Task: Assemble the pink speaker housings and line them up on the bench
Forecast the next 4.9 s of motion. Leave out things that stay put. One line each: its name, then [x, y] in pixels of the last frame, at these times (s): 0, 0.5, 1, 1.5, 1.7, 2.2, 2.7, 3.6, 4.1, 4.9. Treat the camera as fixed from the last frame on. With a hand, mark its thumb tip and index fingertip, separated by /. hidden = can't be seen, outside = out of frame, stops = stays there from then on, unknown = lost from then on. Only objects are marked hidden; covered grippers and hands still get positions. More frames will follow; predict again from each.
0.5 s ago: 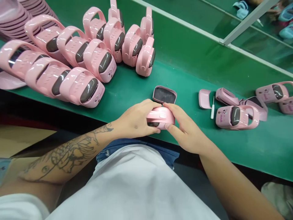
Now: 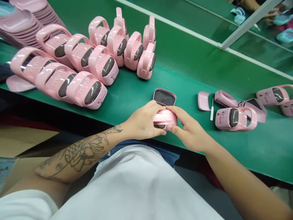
pink speaker housing with handle: [165, 120] [171, 116] [179, 110] [173, 101] [161, 103] [134, 128] [140, 126] [174, 99] [214, 45] [230, 49]
left hand: [165, 131]/[167, 111] [168, 130]/[167, 105] [172, 126]/[172, 107] [144, 81]/[161, 96] [136, 85]/[155, 98] [138, 110]/[150, 125] [143, 111]/[150, 128] [143, 77]/[158, 83] [155, 101]/[162, 86] [155, 102]/[163, 85]
right hand: [165, 122]/[162, 108] [184, 103]/[171, 105] [198, 101]/[177, 104] [199, 111]/[174, 99] [182, 122]/[165, 103] [157, 106]/[140, 100] [151, 111]/[134, 108] [174, 107]/[182, 97] [202, 48]/[209, 46] [169, 90]/[166, 92]

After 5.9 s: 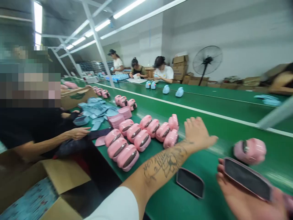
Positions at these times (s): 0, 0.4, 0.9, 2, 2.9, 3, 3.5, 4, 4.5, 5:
pink speaker housing with handle: [194, 125] [202, 123] [205, 171] [170, 195] [172, 200] [173, 200] [176, 196] [175, 199] [176, 201] [188, 193]
pink cover panel with black lining: [247, 178] [245, 173] outside [185, 201] [181, 210] [181, 211] [184, 204] [183, 207] [183, 210] hidden
left hand: [218, 142]/[199, 121] [209, 128]/[202, 125] [197, 145]/[208, 157] [177, 183]/[182, 192] [183, 209]/[184, 184] [184, 208]/[184, 184] [189, 202]/[187, 190] [189, 206]/[188, 187] [189, 218]/[185, 182] [183, 211]/[178, 169]
right hand: [272, 187]/[236, 164] [280, 182]/[235, 163] outside/[282, 177] outside/[190, 182] outside/[187, 194] outside/[188, 193] outside/[191, 186] outside/[189, 190] outside/[189, 205] [206, 208]/[197, 186]

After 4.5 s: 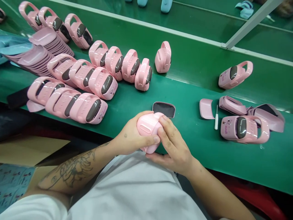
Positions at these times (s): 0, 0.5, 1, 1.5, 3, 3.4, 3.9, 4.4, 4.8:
pink speaker housing with handle: [149, 130] [160, 120] [157, 127] [153, 123] [164, 110] [183, 88] [162, 122] [151, 132] [152, 132]
left hand: [161, 139]/[156, 113] [155, 136]/[149, 104] [154, 136]/[154, 112] [126, 102]/[146, 110] [135, 100]/[156, 97] [143, 79]/[169, 62] [166, 140]/[157, 108] [154, 146]/[148, 122] [151, 145]/[147, 117]
right hand: [146, 158]/[161, 131] [175, 125]/[167, 112] [163, 138]/[162, 119] [149, 144]/[161, 117] [196, 114]/[172, 99] unknown

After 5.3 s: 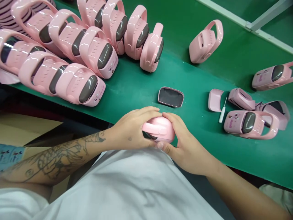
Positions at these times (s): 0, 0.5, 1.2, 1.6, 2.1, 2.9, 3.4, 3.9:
pink speaker housing with handle: [158, 130] [164, 133] [177, 134] [180, 135] [176, 118] [172, 122] [178, 125] [184, 124]
left hand: [159, 143]/[162, 115] [166, 144]/[169, 124] [175, 141]/[175, 130] [178, 139]/[179, 132] [175, 134]/[172, 107] [169, 138]/[174, 110] [181, 135]/[178, 123] [178, 130]/[179, 114]
right hand: [157, 142]/[160, 115] [162, 142]/[163, 121] [174, 142]/[173, 122] [180, 141]/[176, 126] [174, 131]/[177, 105] [172, 132]/[171, 109] [177, 136]/[175, 113] [209, 121]/[189, 111]

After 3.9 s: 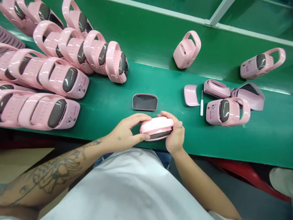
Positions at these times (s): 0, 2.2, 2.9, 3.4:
pink speaker housing with handle: [157, 128] outside [160, 122] [144, 118]
left hand: [150, 136]/[151, 120] [131, 176]/[149, 166] [147, 146]/[141, 104] [133, 140]/[132, 90]
right hand: [178, 121]/[162, 114] [143, 187]/[122, 173] [217, 117]/[169, 106] [195, 137]/[156, 113]

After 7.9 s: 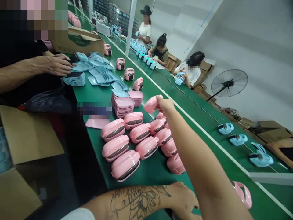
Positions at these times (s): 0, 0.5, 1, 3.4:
pink speaker housing with handle: [152, 104] [139, 108] [141, 106] [141, 106]
pink cover panel with black lining: hidden hidden [185, 219] outside
right hand: [155, 96]/[156, 100] [141, 102]/[144, 103] [148, 102]/[149, 107] [200, 215]/[194, 204]

